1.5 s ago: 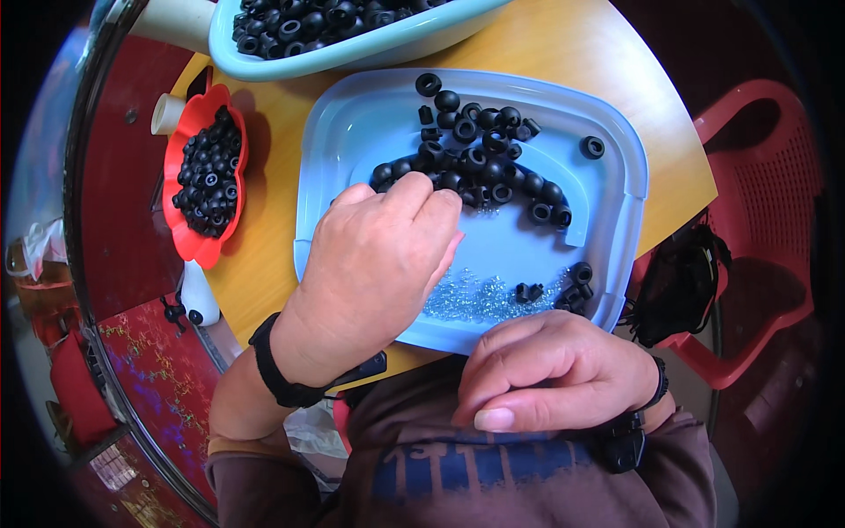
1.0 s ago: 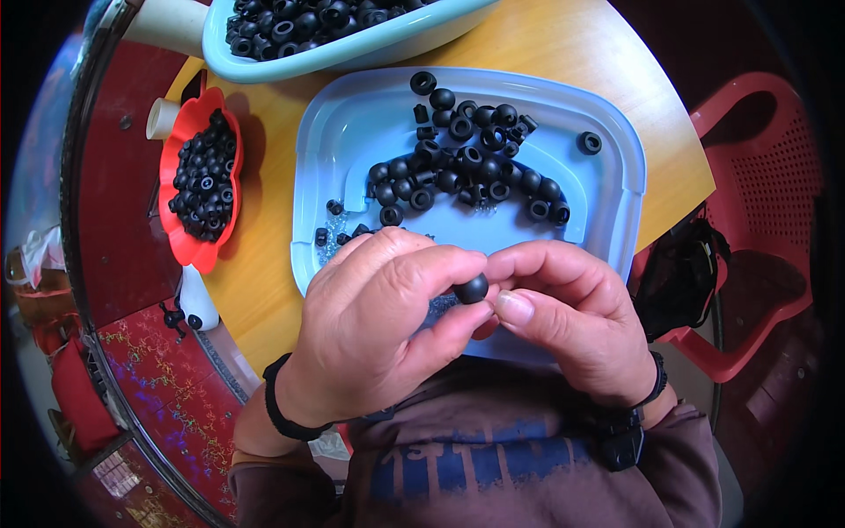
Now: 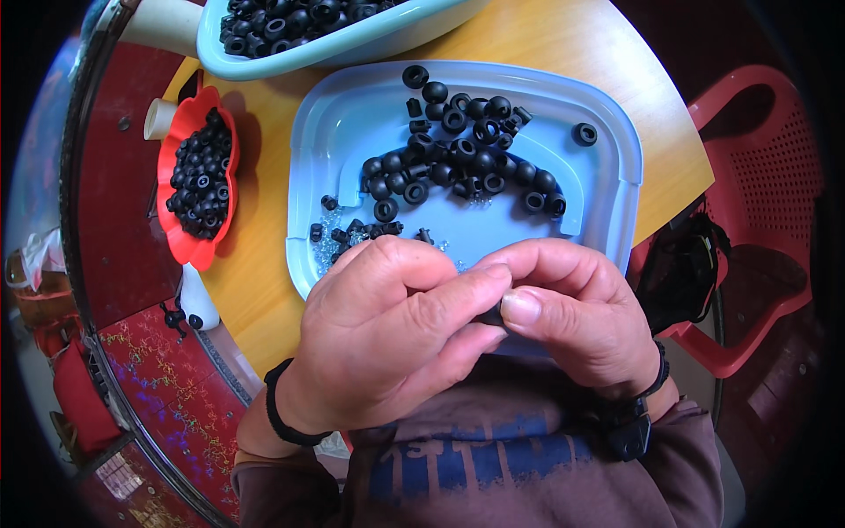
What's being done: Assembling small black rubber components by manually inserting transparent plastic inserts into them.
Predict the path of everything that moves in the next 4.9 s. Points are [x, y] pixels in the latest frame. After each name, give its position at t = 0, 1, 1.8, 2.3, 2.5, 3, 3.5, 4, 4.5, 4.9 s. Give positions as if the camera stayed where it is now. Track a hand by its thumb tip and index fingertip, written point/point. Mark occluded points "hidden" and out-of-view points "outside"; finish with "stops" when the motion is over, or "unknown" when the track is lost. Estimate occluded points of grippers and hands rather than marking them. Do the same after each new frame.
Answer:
black ball-shaped shell: [492, 315] [485, 361] [511, 305] [512, 297] [507, 293] [511, 295] [502, 300] [506, 298] [510, 287] [511, 285]
small shiny coil spring: hidden hidden hidden hidden hidden hidden [489, 307] [493, 305] [500, 292] [500, 289]
small black plunger insert: hidden hidden hidden hidden hidden hidden hidden hidden [446, 232] [465, 252]
left hand: [483, 330]/[505, 280] [461, 229]/[480, 212] [441, 249]/[459, 208] [425, 242]/[452, 212] [417, 268]/[448, 243] [476, 317]/[500, 290] [429, 253]/[451, 218] [454, 204]/[462, 175] [450, 243]/[441, 213] [461, 288]/[471, 251]
right hand: [517, 295]/[473, 268] [498, 373]/[474, 349] [525, 311]/[487, 286] [530, 299]/[491, 272] [529, 293]/[489, 265] [528, 302]/[497, 267] [525, 298]/[499, 280] [530, 292]/[502, 278] [535, 281]/[503, 264] [534, 283]/[504, 262]

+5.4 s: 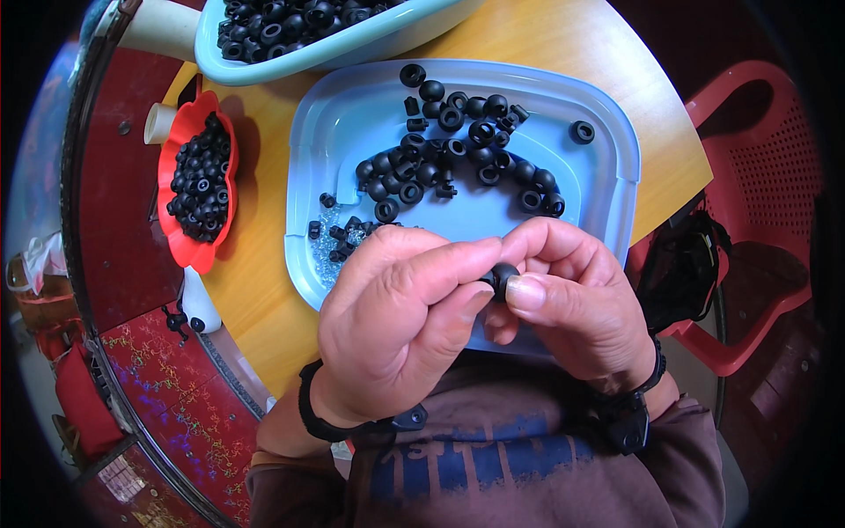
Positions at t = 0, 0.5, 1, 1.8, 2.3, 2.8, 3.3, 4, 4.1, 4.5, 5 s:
black ball-shaped shell: [503, 281] [499, 282] [498, 289] [495, 280] [496, 279] [497, 286] [495, 284] [486, 281] [481, 292] [478, 295] [478, 309]
left hand: [477, 286]/[490, 243] [473, 286]/[504, 238] [462, 290]/[498, 240] [460, 306]/[479, 232] [467, 298]/[493, 239] [472, 300]/[486, 234] [466, 290]/[419, 286] [469, 293]/[419, 297] [461, 294]/[414, 297] [469, 293]/[410, 299] [476, 312]/[410, 315]
right hand: [524, 279]/[497, 259] [518, 281]/[493, 262] [515, 294]/[491, 274] [513, 291]/[498, 264] [514, 295]/[491, 244] [516, 301]/[476, 254] [508, 303]/[481, 253] [496, 301]/[466, 273] [499, 296]/[464, 274] [491, 308]/[461, 317] [478, 324]/[467, 337]

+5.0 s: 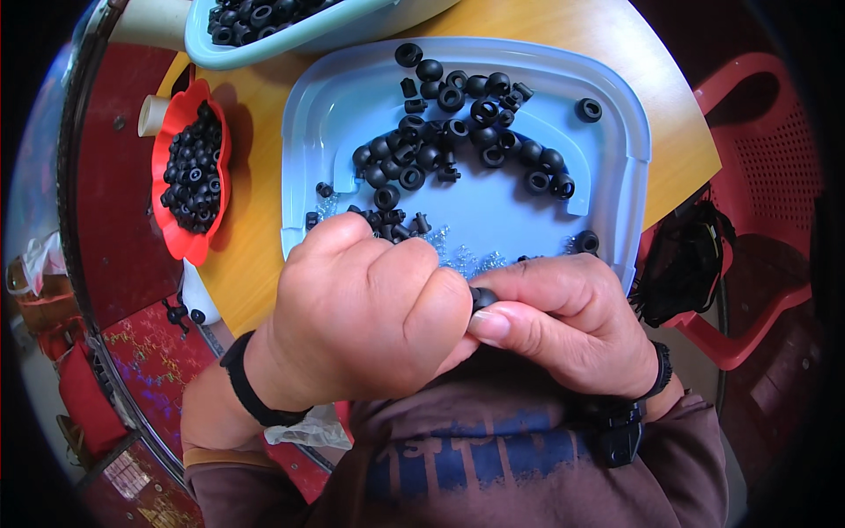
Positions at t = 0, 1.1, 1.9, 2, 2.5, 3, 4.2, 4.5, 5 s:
black ball-shaped shell: [482, 300] [470, 315] hidden hidden hidden hidden hidden hidden hidden
black ball-shaped shell: [387, 197] [387, 197] [387, 197] [387, 197] [407, 226] [429, 259] [497, 297] [495, 298] [504, 292]
left hand: [480, 303]/[409, 306] [485, 335]/[397, 313] [183, 186]/[178, 198] [250, 188]/[238, 197] [384, 200]/[360, 192] [418, 270]/[406, 242] [414, 226]/[419, 210] [409, 224]/[413, 207] [428, 239]/[429, 228]
right hand: [482, 316]/[471, 329] [496, 301]/[460, 337] [485, 331]/[447, 324] [480, 344]/[448, 336] [485, 338]/[450, 335] [497, 296]/[460, 268] [503, 315]/[495, 293] [503, 315]/[494, 294] [515, 304]/[504, 285]

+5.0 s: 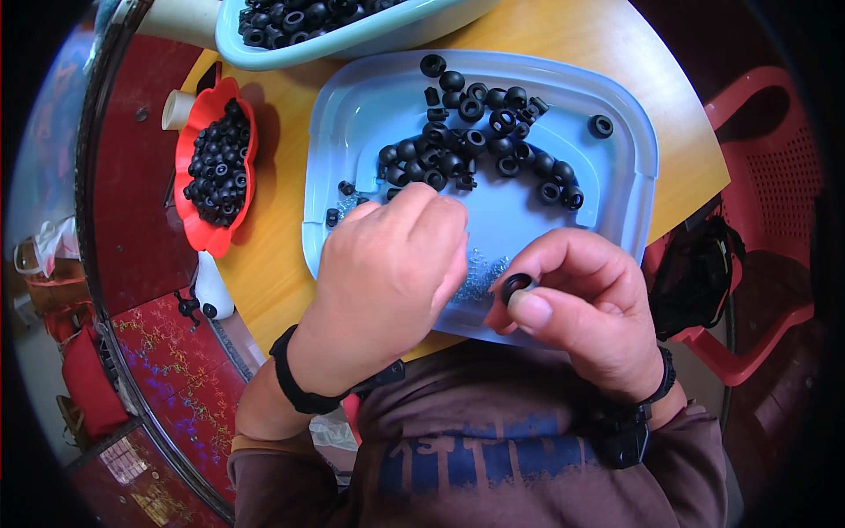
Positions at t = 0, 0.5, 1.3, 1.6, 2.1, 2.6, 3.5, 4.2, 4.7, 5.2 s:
black ball-shaped shell: [518, 289] [560, 254] [550, 258] [548, 259] [535, 270] [509, 297] [510, 316] [514, 302] [518, 296] [522, 292]
small shiny coil spring: hidden hidden hidden hidden [463, 246] [497, 289] hidden [514, 295] [518, 287] [525, 282]
left hand: [447, 242]/[448, 230] [451, 243]/[455, 231] [463, 276]/[463, 262] [461, 268]/[462, 252] [448, 258]/[456, 240] [471, 301]/[471, 270] [500, 345]/[495, 302] [401, 225]/[410, 206] [406, 217]/[413, 190] [406, 215]/[411, 199]
right hand: [528, 303]/[517, 286] [580, 251]/[552, 247] [569, 259]/[542, 250] [563, 260]/[540, 253] [548, 280]/[531, 262] [510, 339]/[504, 291] [503, 340]/[493, 304] [514, 334]/[508, 291] [519, 322]/[512, 286] [524, 311]/[517, 279]

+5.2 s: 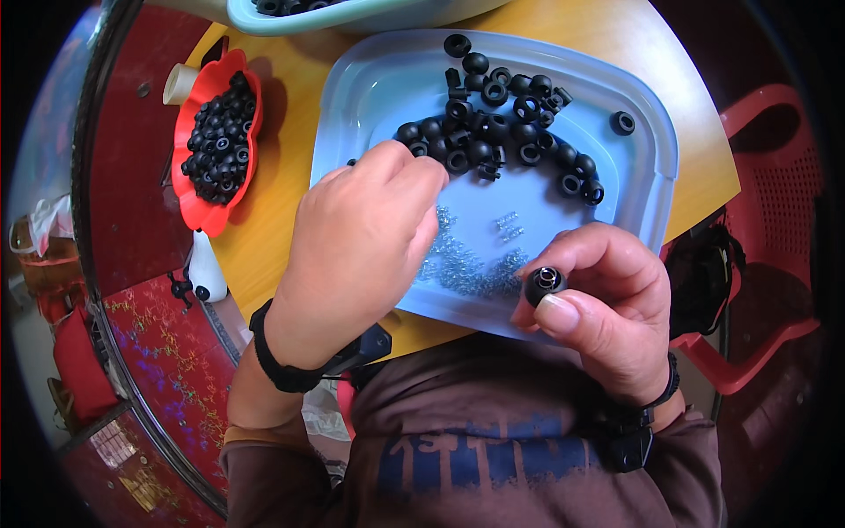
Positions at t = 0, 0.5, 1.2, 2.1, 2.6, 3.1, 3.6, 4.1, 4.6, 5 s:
black ball-shaped shell: [545, 286] [546, 284] [525, 302] [523, 301] [521, 295] [512, 295] [513, 298] [516, 292] [514, 300] [522, 298]
small shiny coil spring: [548, 276] [548, 274] [522, 294] hidden hidden hidden hidden hidden hidden hidden
small black plunger insert: hidden hidden [520, 270] [512, 278] [510, 286] [499, 289] [500, 296] hidden hidden hidden
left hand: [418, 200]/[425, 184] [443, 210]/[451, 188] [513, 282]/[515, 238] [519, 298]/[505, 256] [491, 294]/[518, 245] [468, 299]/[508, 250] [462, 300]/[501, 253] [495, 310]/[511, 242] [499, 300]/[502, 249] [501, 292]/[508, 250]
right hand: [548, 306]/[538, 272] [548, 307]/[539, 270] [522, 348]/[526, 293] [520, 346]/[522, 296] [514, 335]/[519, 294] [504, 320]/[517, 296] [501, 326]/[525, 297] [514, 317]/[516, 294] [515, 319]/[515, 298] [515, 336]/[517, 288]

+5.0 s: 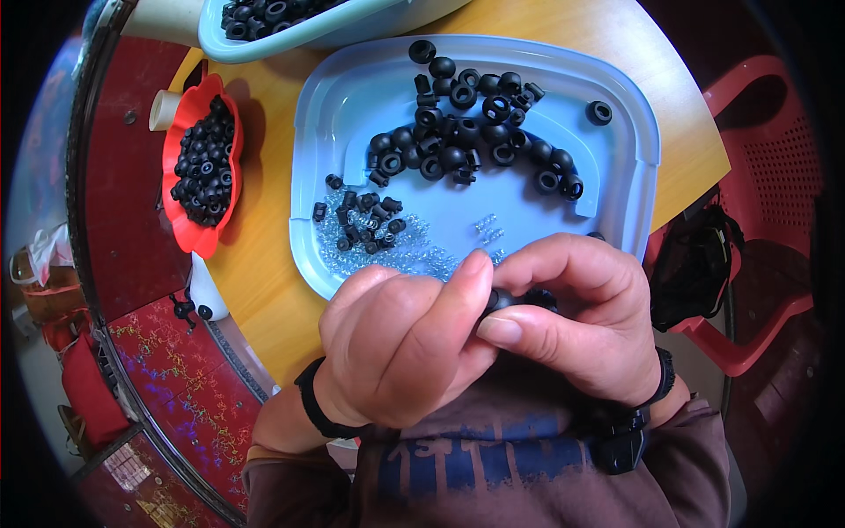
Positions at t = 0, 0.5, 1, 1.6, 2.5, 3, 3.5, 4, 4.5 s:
black ball-shaped shell: [498, 302] [497, 308] [509, 292] [496, 285] [486, 313] [473, 328] [495, 325] [496, 324] [497, 313]
small black plunger insert: hidden hidden hidden [482, 275] hidden hidden hidden hidden [482, 313]
left hand: [480, 297]/[478, 255] [479, 310]/[482, 255] [506, 301]/[464, 266] [492, 278]/[440, 261] [477, 317]/[430, 314] [466, 326]/[423, 319] [489, 328]/[431, 319] [501, 337]/[429, 322] [504, 325]/[426, 310]
right hand: [493, 341]/[492, 292] [498, 345]/[497, 303] [506, 330]/[504, 284] [491, 317]/[480, 286] [485, 334]/[477, 329] [482, 333]/[467, 340] [497, 346]/[483, 332] [496, 347]/[487, 320] [517, 313]/[491, 309]

